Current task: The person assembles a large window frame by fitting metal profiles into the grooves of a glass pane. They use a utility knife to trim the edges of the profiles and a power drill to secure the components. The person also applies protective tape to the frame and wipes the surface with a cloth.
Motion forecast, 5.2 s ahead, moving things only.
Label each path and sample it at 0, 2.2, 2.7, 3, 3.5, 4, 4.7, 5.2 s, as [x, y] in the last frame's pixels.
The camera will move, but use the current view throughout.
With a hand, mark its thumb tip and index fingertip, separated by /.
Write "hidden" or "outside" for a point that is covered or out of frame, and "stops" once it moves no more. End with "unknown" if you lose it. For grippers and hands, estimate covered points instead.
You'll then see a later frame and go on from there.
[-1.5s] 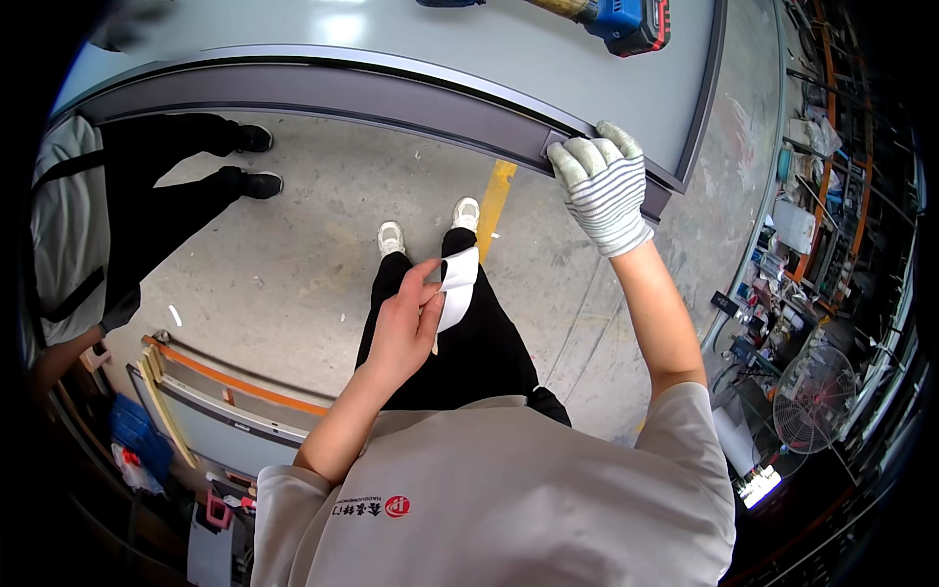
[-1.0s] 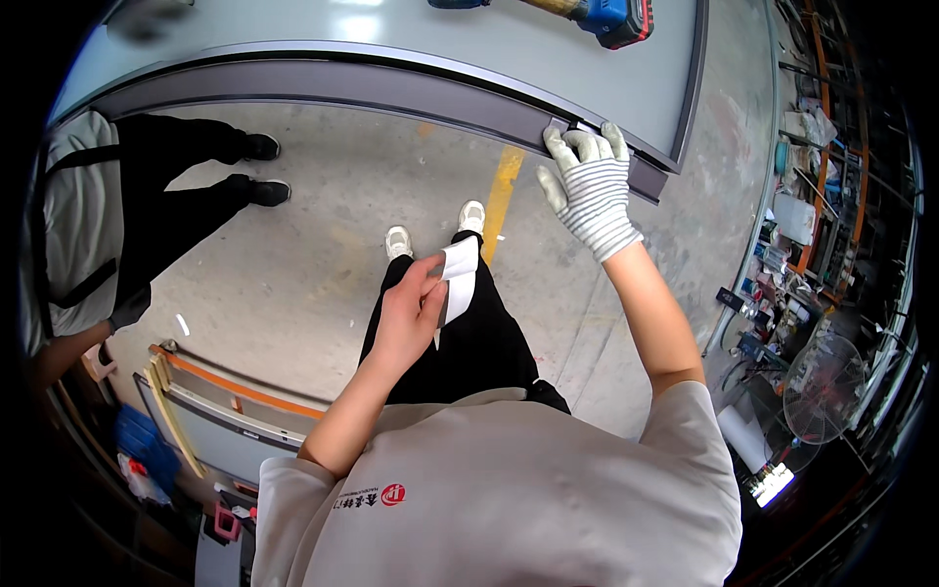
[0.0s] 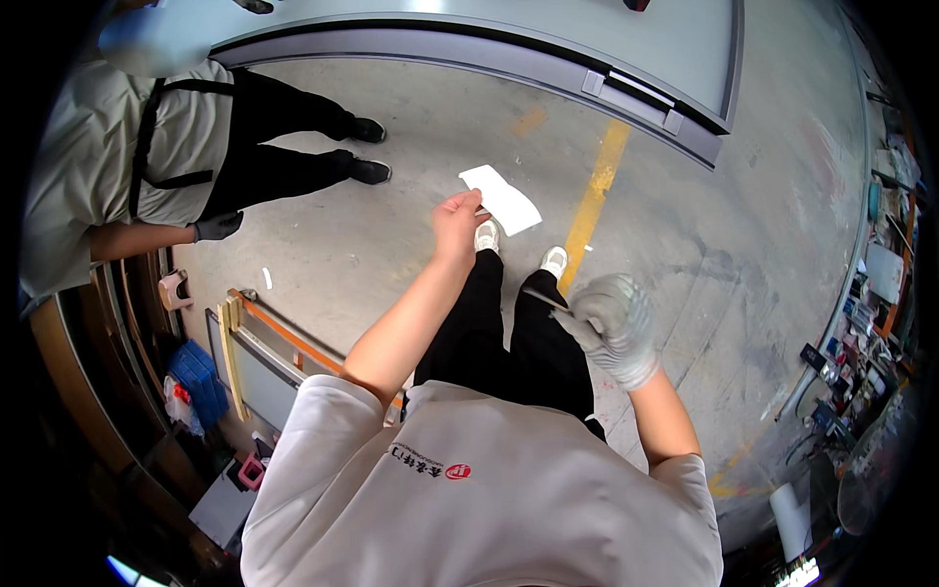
white backing paper: [500, 200] [540, 201] stops
thin dark adhesive strip: [549, 301] [627, 100] stops
left hand: [478, 191]/[486, 193] [595, 87]/[593, 61] [599, 88]/[591, 61] [603, 88]/[594, 64] [604, 89]/[590, 59] [614, 94]/[596, 57] stops
right hand: [566, 313]/[579, 311] [643, 117]/[648, 113] stops

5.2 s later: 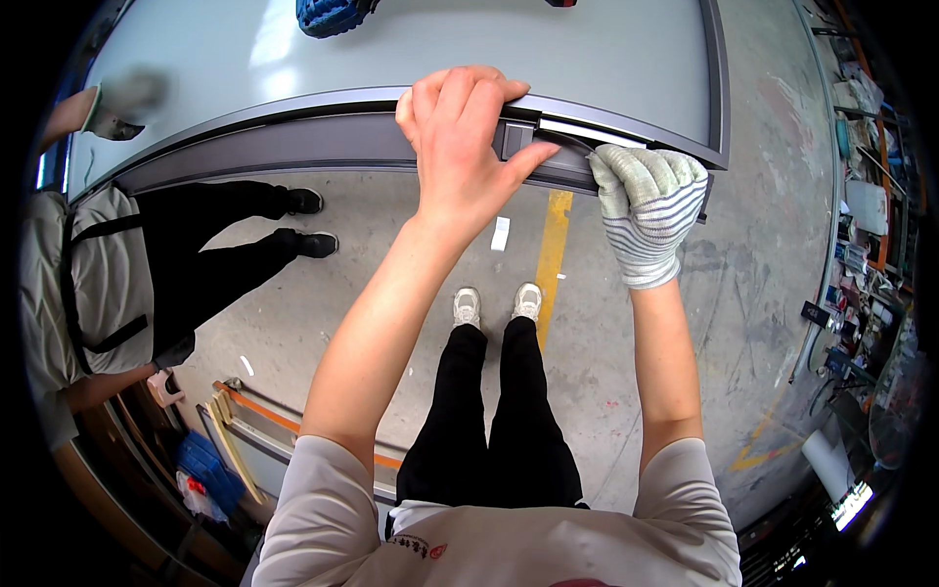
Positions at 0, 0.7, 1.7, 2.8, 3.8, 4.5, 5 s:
left hand: [548, 148]/[522, 94] [549, 136]/[518, 93] [562, 132]/[515, 93] [614, 139]/[597, 97] [620, 139]/[603, 110] [542, 128]/[504, 101] [412, 426]/[413, 420]
right hand: [599, 158]/[608, 157] [595, 157]/[605, 153] [605, 151]/[624, 149] [696, 229]/[719, 245] [593, 355]/[601, 357] [568, 387]/[576, 387] [603, 366]/[618, 360]

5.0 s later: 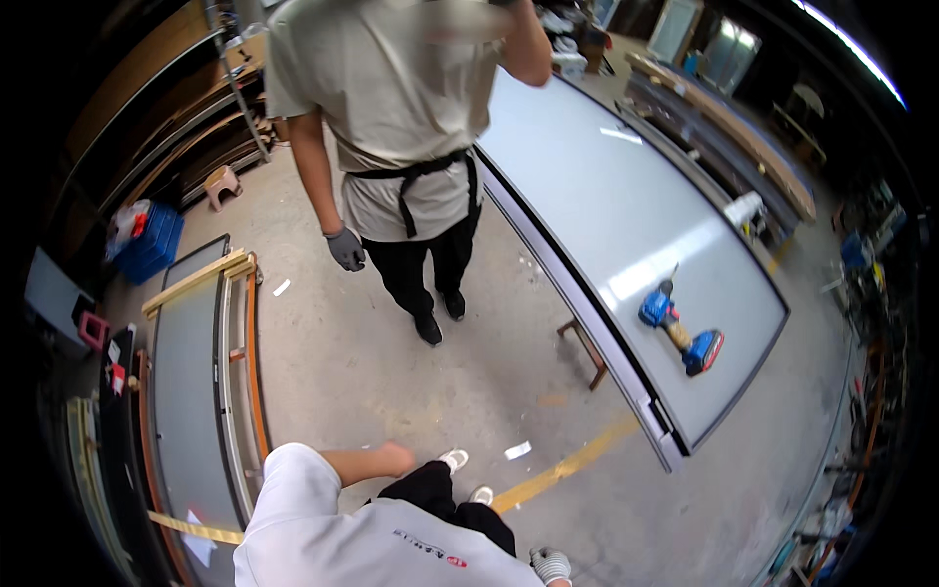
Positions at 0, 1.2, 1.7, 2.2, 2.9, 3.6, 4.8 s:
long dark aluminium profile: hidden [822, 78] hidden [848, 58] [845, 91] [825, 132] [870, 123]
left hand: [395, 470]/[397, 469] [745, 351]/[740, 323] unknown
right hand: [532, 552]/[539, 559] [620, 557]/[628, 553] [688, 538]/[689, 537] [758, 447]/[758, 445] [791, 364]/[787, 361] [888, 231]/[868, 209] [751, 89]/[732, 58]

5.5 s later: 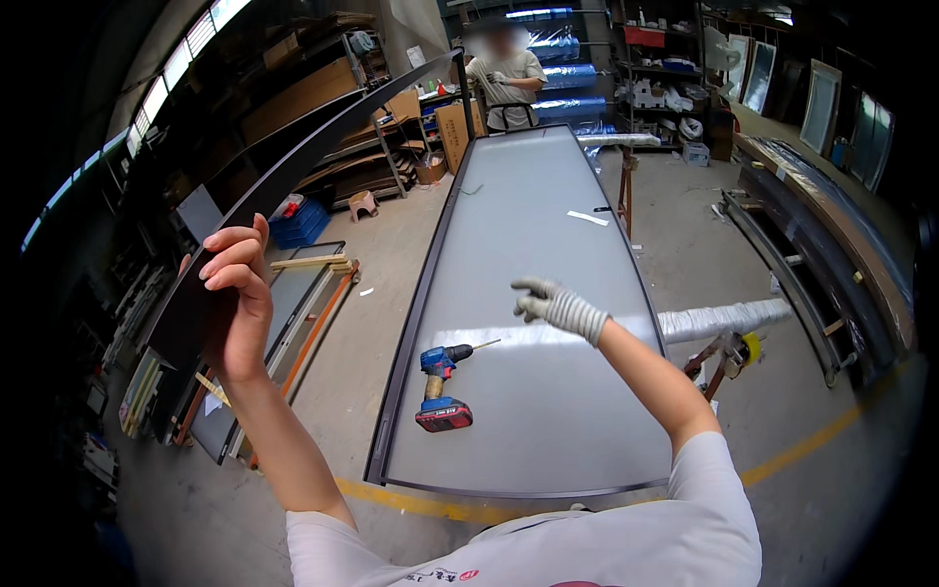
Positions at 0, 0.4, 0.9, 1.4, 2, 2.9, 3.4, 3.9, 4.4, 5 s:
long dark aluminium profile: [308, 154] [176, 178] [237, 164] [261, 155] [194, 192] [299, 148] [566, 189] [650, 261] [680, 355] [674, 323]
large framed frosted glass panel: [528, 257] [528, 257] [528, 257] [528, 257] [528, 257] [528, 257] [528, 257] [528, 257] [528, 257] [559, 281]
left hand: [192, 251]/[248, 210] [179, 230]/[216, 202] [183, 238]/[209, 207] [197, 232]/[226, 199] [192, 233]/[215, 202] [213, 221]/[263, 192] [557, 268]/[623, 304] [568, 492]/[556, 478] [547, 485]/[541, 482] [404, 490]/[432, 502]
right hand: [522, 303]/[513, 288] [601, 456]/[603, 447] [584, 470]/[588, 465] [585, 471]/[587, 468] [587, 470]/[590, 467] [588, 468]/[591, 463] [666, 285]/[591, 295] [731, 422]/[728, 431] [695, 477]/[684, 483] [698, 483]/[678, 479]

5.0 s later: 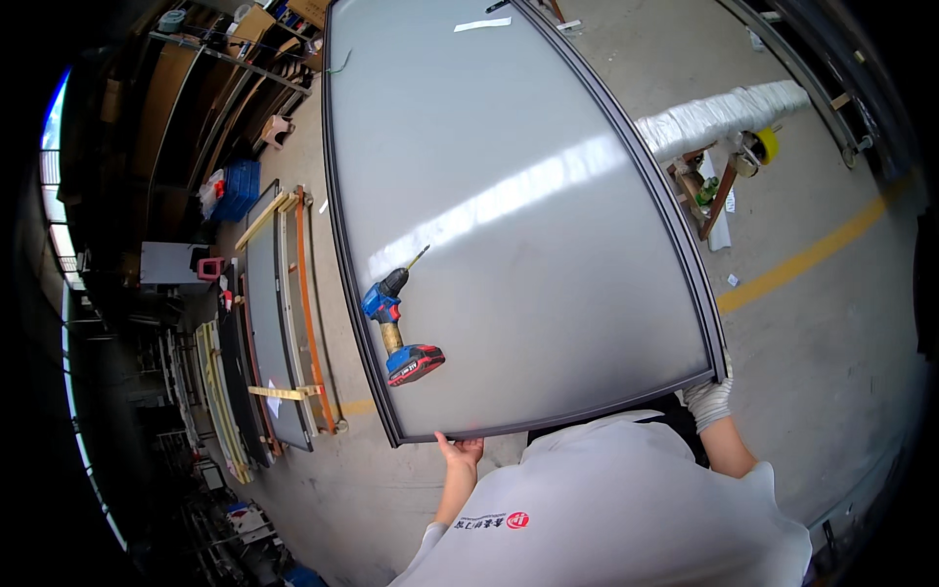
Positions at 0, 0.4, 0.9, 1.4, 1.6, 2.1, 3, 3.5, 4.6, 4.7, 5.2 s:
long dark aluminium profile: [654, 173] [616, 100] [577, 62] [578, 57] [578, 64] [622, 20] [651, 32] [634, 31] stops
large framed frosted glass panel: [469, 132] [424, 125] [421, 104] [421, 101] [427, 91] [419, 51] [466, 90] stops
left hand: [431, 432]/[463, 425] [450, 419]/[469, 412] [449, 410]/[463, 406] [449, 407]/[467, 402] [438, 411]/[460, 405] [468, 423]/[495, 419] [567, 468]/[574, 468] [637, 449]/[631, 440] [761, 286]/[737, 257] [761, 285]/[736, 258] [775, 43]/[764, 36]
right hand: [730, 354]/[707, 343] [734, 351]/[716, 333] [726, 349]/[704, 331] [728, 339]/[702, 319] [719, 333]/[691, 312] [792, 335]/[772, 318] [816, 324]/[798, 307] [776, 366]/[768, 375] [854, 208]/[851, 214] [852, 197]/[849, 203] [814, 89]/[817, 95]

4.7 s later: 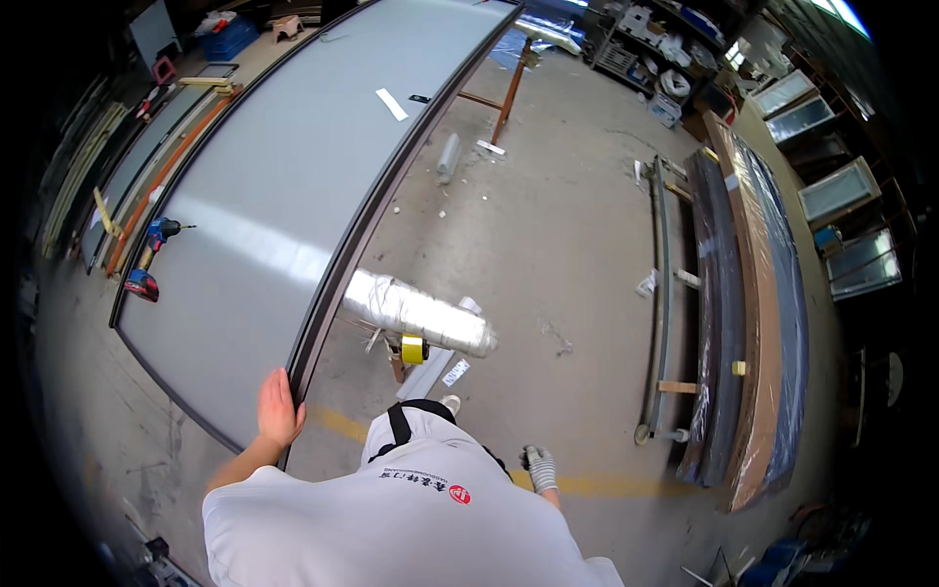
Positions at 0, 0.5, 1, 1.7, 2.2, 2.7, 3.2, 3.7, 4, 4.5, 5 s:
long dark aluminium profile: [384, 188] [384, 188] [384, 188] [419, 138] [425, 136] [443, 124] [433, 129] [421, 162] [430, 148] [435, 136] [416, 140]
left hand: [299, 404]/[280, 369] [520, 283]/[516, 270] [451, 226]/[454, 241] [383, 191]/[388, 205] [374, 193]/[382, 214] [388, 197]/[397, 206] [375, 191]/[382, 213] [412, 172]/[416, 182] [400, 149]/[388, 158] [406, 131]/[390, 131] [393, 116]/[392, 116]
right hand: [528, 445]/[523, 446] [600, 348]/[600, 354] [573, 213]/[574, 222] [487, 90]/[480, 110] [454, 81]/[450, 91] [461, 77]/[459, 84] [456, 77]/[453, 85] [456, 81]/[453, 89] [455, 80]/[454, 88] [464, 81]/[463, 100] [445, 78]/[446, 86]

